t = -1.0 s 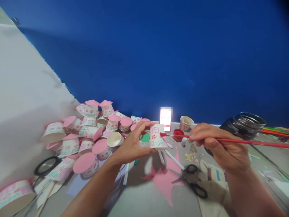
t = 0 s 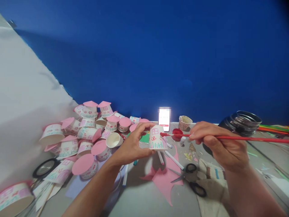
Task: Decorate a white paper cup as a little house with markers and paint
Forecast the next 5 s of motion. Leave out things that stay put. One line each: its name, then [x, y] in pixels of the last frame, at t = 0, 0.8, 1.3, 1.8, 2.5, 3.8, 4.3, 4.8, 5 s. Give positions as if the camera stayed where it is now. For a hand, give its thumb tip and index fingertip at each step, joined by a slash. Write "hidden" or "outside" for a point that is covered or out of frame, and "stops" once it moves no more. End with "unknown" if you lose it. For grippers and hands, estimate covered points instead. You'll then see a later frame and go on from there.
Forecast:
white paper cup with house drawings: [157, 138] [158, 139] [158, 140] [159, 141] [158, 142] [160, 142] [160, 142] [159, 140] [152, 136]
long red paintbrush: [227, 137] [228, 138] [227, 138] [227, 137] [226, 137] [230, 141] [231, 141] [234, 134] [240, 131]
left hand: [155, 153]/[156, 127] [157, 155]/[158, 127] [156, 155]/[158, 128] [158, 155]/[159, 128] [156, 155]/[159, 130] [158, 157]/[160, 130] [157, 156]/[159, 129] [155, 153]/[158, 128] [149, 149]/[148, 127]
right hand: [204, 138]/[191, 139] [209, 139]/[195, 140] [206, 140]/[192, 141] [207, 140]/[193, 141] [203, 140]/[190, 142] [206, 143]/[194, 144] [207, 144]/[196, 143] [215, 134]/[201, 134] [210, 126]/[199, 124]

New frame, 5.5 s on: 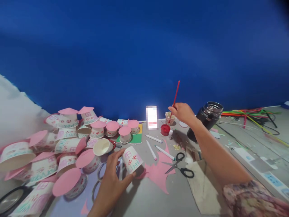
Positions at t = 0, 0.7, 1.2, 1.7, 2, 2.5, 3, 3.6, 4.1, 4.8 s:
white paper cup with house drawings: [132, 159] [128, 157] [137, 159] [141, 166] [141, 165] [142, 164] [138, 165] [151, 179] [161, 171] [150, 172]
long red paintbrush: [175, 101] [165, 110] stops
white marker with teal end: [165, 153] [165, 153] [165, 153] [165, 153] [165, 153] [164, 152] [170, 149] [163, 155] [167, 155] [156, 152]
left hand: [131, 169]/[125, 150] [128, 165]/[120, 150] [137, 169]/[130, 153] [142, 173]/[137, 158] [143, 171]/[140, 160] [143, 171]/[142, 159] [138, 171]/[134, 154] [160, 198]/[148, 154] [162, 208]/[154, 157] [153, 182]/[147, 151]
right hand: [169, 108]/[171, 111] [176, 154]/[177, 157] [166, 163]/[167, 165] [166, 162]/[164, 153] [170, 154]/[169, 154] [170, 153]/[171, 154] [175, 152]/[169, 146] [163, 195]/[155, 158] [167, 192]/[160, 153] [156, 187]/[150, 153]

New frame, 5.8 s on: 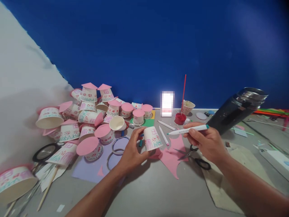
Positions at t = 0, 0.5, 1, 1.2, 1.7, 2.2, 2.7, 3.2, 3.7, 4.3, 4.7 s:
white paper cup with house drawings: [153, 138] [155, 142] [156, 146] [156, 145] [156, 146] [157, 147] [157, 147] [157, 147] [158, 146] [158, 147] [157, 145]
white marker with teal end: [189, 130] [190, 136] [181, 148] [182, 147] [179, 146] [180, 148] [182, 148] [181, 149] [183, 147] [186, 143] [187, 144]
left hand: [151, 149]/[148, 128] [151, 152]/[151, 132] [148, 157]/[154, 136] [149, 157]/[154, 136] [149, 157]/[155, 136] [150, 157]/[156, 136] [149, 158]/[155, 137] [150, 158]/[155, 137] [149, 159]/[155, 137] [151, 157]/[156, 136] [149, 158]/[153, 134]
right hand: [189, 130]/[185, 129] [182, 135]/[182, 136] [175, 146]/[174, 150] [174, 146]/[173, 149] [171, 146]/[170, 150] [172, 147]/[171, 151] [174, 147]/[172, 151] [173, 148]/[171, 151] [175, 145]/[174, 150] [180, 141]/[178, 146] [180, 142]/[178, 146]

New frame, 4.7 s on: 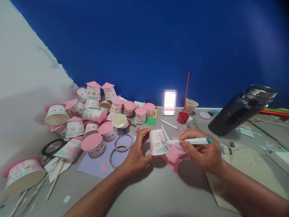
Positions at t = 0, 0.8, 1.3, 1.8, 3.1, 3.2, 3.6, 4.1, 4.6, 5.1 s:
white marker with teal end: [188, 142] [186, 144] [186, 145] [188, 145] [193, 142] [194, 143] [191, 145] [192, 144] [188, 145] [187, 146]
left hand: [151, 155]/[154, 132] [156, 154]/[156, 133] [156, 154]/[156, 133] [155, 154]/[156, 133] [155, 156]/[155, 131] [155, 156]/[156, 132] [158, 155]/[156, 132] stops
right hand: [181, 139]/[179, 143] [178, 142]/[176, 146] [177, 142]/[176, 148] [178, 143]/[178, 149] [185, 140]/[183, 144] [186, 140]/[184, 144] [182, 142]/[181, 148] [183, 141]/[181, 146] [181, 142]/[179, 148] [180, 144]/[179, 150]

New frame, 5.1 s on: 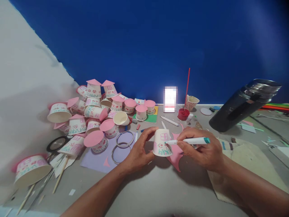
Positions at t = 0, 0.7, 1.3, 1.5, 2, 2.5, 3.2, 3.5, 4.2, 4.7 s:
white paper cup with house drawings: [163, 142] [161, 139] [161, 139] [161, 140] [162, 141] [161, 140] [161, 139] [161, 140] [161, 139] [157, 137]
white marker with teal end: [187, 141] [193, 138] [195, 137] [193, 138] [194, 136] [195, 135] [194, 135] [193, 136] [196, 138] [197, 128]
left hand: [160, 150]/[159, 130] [160, 152]/[156, 129] [161, 153]/[156, 128] [161, 153]/[156, 128] [162, 154]/[156, 129] [161, 154]/[156, 128] [161, 155]/[156, 128] [161, 155]/[155, 128] [161, 154]/[156, 128] [159, 154]/[154, 126]
right hand: [180, 139]/[178, 145] [185, 136]/[183, 141] [185, 136]/[184, 141] [184, 137]/[183, 142] [185, 135]/[184, 140] [187, 133]/[185, 138] [186, 133]/[184, 138] [185, 134]/[185, 139] [184, 136]/[185, 141] [183, 135]/[179, 125]

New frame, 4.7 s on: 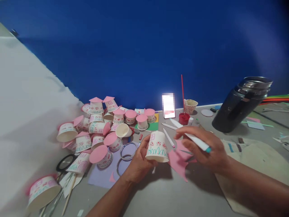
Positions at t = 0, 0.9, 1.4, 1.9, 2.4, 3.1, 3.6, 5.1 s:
white paper cup with house drawings: [157, 146] [158, 152] [158, 152] [158, 151] [159, 150] [159, 150] [160, 151] [160, 153]
white marker with teal end: [191, 135] [183, 143] [177, 149] [179, 149] [178, 148] [179, 151] [179, 150] [180, 153]
left hand: [159, 164]/[153, 135] [157, 166]/[158, 140] [154, 164]/[158, 141] [157, 163]/[157, 140] [154, 163]/[156, 140] [155, 163]/[156, 140] [156, 164]/[156, 140] [154, 166]/[158, 142]
right hand: [179, 143]/[174, 134] [174, 151]/[166, 142] [171, 150]/[166, 151] [173, 150]/[168, 151] [172, 149]/[168, 151] [173, 151]/[169, 153] [174, 150]/[170, 154] [174, 153]/[169, 158]

